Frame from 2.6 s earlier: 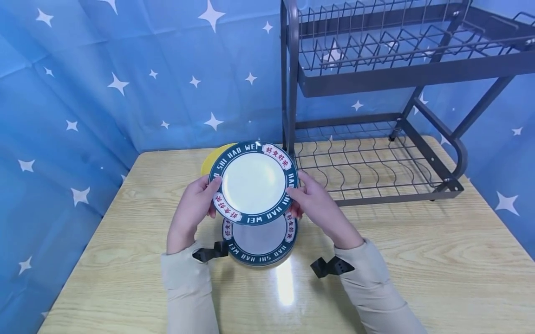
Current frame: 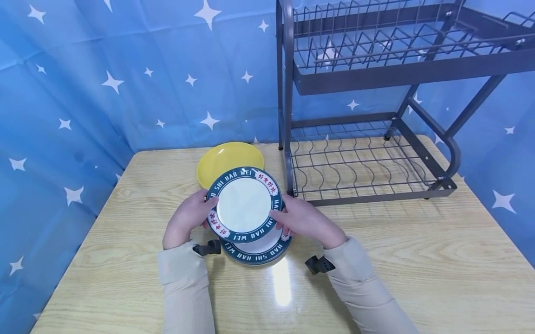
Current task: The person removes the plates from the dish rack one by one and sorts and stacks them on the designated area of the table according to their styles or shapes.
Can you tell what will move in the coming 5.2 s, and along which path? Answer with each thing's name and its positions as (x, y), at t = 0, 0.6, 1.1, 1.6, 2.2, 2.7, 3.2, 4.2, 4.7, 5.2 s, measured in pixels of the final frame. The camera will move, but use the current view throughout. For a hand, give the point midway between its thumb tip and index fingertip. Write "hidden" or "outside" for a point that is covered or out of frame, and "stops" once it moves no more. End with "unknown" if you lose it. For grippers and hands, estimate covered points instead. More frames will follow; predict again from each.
white plate with teal lettered rim: (244, 205) (244, 206) (243, 208) (247, 211) (249, 219) (252, 220) (253, 221) (254, 222) stops
left hand: (224, 199) (223, 202) (225, 202) (228, 203) (230, 208) (235, 211) (234, 212) (234, 210) (232, 208) (232, 204)
right hand: (278, 211) (281, 204) (281, 204) (281, 205) (285, 211) (288, 217) (290, 217) (290, 218) (288, 215) (287, 210)

